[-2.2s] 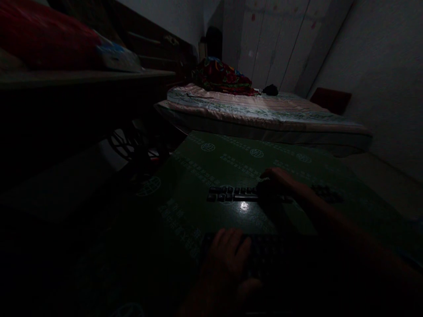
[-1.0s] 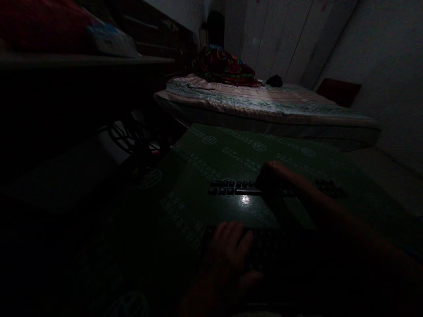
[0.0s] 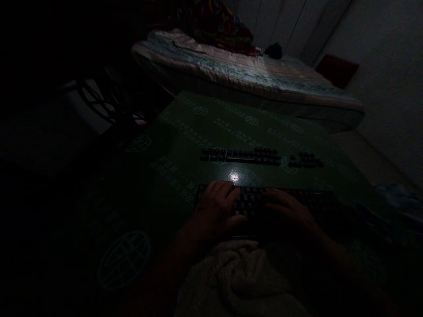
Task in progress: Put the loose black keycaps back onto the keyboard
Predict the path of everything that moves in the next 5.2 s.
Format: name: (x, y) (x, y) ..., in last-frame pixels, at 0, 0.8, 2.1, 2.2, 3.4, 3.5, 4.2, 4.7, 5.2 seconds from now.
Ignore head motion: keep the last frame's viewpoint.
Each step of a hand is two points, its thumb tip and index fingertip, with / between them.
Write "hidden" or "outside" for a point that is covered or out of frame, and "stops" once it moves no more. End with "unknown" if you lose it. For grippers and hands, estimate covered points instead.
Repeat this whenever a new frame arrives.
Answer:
black keycap: (264, 202) (256, 208) (259, 212) (259, 213) (259, 214) (259, 214) (259, 214) hidden hidden
left hand: (242, 217)/(239, 192) (244, 218)/(241, 194) (245, 218)/(241, 193) (245, 218)/(241, 194) (244, 217)/(241, 193) (244, 217)/(241, 193) (242, 218)/(238, 194) (251, 219)/(247, 193) (250, 220)/(247, 193)
right hand: (268, 210)/(259, 205) (264, 219)/(256, 213) (261, 228)/(258, 216) (261, 227)/(258, 216) (265, 225)/(264, 214) (265, 226)/(264, 216) (261, 226)/(260, 217) (276, 204)/(271, 198) (263, 151)/(260, 150)

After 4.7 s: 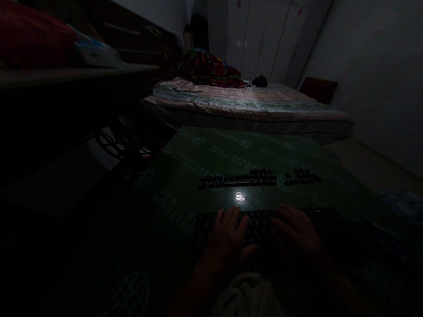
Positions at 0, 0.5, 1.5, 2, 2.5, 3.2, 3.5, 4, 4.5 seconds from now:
black keycap: (252, 171) (252, 171) (250, 173) (257, 191) (267, 223) (266, 231) (266, 232) stops
right hand: (276, 229)/(271, 222) (260, 173)/(257, 172) (253, 172)/(255, 174) unknown

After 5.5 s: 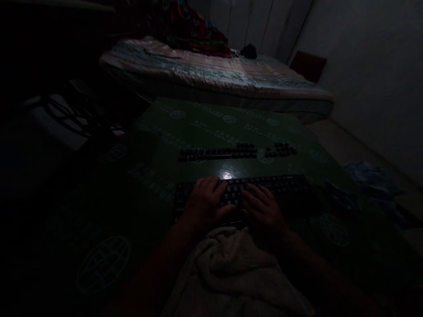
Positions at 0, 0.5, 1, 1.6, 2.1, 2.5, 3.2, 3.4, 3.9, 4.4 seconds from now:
left hand: (232, 206)/(227, 187) (233, 205)/(227, 186) (239, 205)/(232, 184) (241, 200)/(235, 181) (242, 199)/(235, 182) (244, 199)/(236, 182) (243, 199)/(235, 182) (243, 199)/(236, 181) (242, 200)/(235, 182) (240, 204)/(233, 184)
right hand: (245, 210)/(241, 204) (260, 200)/(259, 192) (259, 200)/(259, 191) (259, 197)/(259, 187) (259, 196)/(259, 187) (257, 196)/(259, 186) (257, 196)/(258, 186) (258, 196)/(259, 186) (258, 197)/(260, 186) (262, 191)/(259, 183)

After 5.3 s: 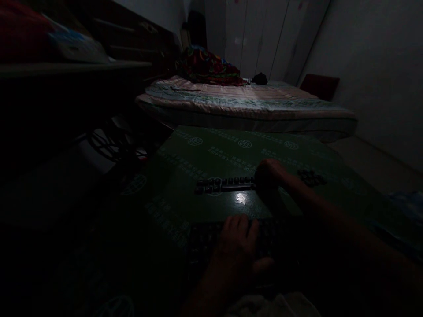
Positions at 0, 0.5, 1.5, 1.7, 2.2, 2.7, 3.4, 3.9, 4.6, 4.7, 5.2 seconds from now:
black keycap: (257, 174) (256, 174) (260, 169) (269, 197) (275, 239) (277, 241) (277, 244) (279, 246) (291, 245) (291, 245) hidden
left hand: (269, 262)/(257, 225) (271, 263)/(258, 225) (272, 261)/(260, 226) (272, 259)/(261, 226) (275, 258)/(261, 227) (274, 257)/(261, 225) (274, 257)/(261, 225) (273, 255)/(260, 224) (275, 253)/(264, 220) (276, 253)/(265, 220) (280, 246)/(268, 219)
right hand: (261, 173)/(261, 175) (259, 172)/(259, 173) (258, 171)/(256, 172) (270, 205)/(266, 204) (284, 257)/(276, 251) (285, 258)/(279, 252) (287, 264)/(278, 257) (285, 269)/(277, 260) (297, 252)/(294, 238) (295, 252)/(293, 238) (292, 247)/(292, 233)

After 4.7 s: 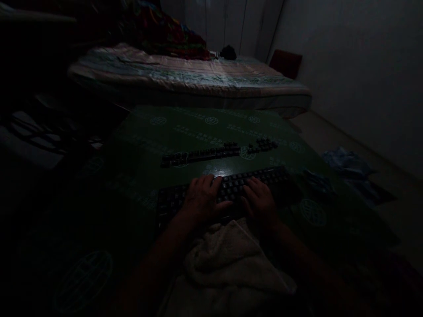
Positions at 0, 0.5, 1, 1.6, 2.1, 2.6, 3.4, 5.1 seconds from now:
right hand: (243, 198)/(242, 189) (242, 196)/(243, 187) (241, 195)/(241, 186) (242, 194)/(243, 185) (242, 195)/(243, 186) (243, 198)/(243, 188) (229, 149)/(228, 150) (225, 143)/(223, 144)

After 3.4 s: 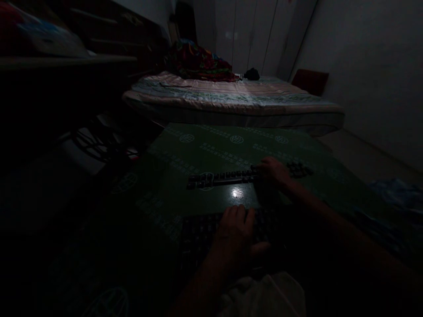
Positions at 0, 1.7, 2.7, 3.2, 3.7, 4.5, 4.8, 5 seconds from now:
black keycap: (253, 167) (253, 164) (272, 223) (270, 223) (271, 225) (270, 226) (271, 224) (275, 224)
right hand: (259, 171)/(258, 171) (254, 163)/(251, 163) (277, 238)/(274, 237) (277, 239)/(273, 238) (278, 240)/(274, 239) (280, 251)/(271, 242) (279, 251)/(272, 245) (290, 249)/(283, 238)

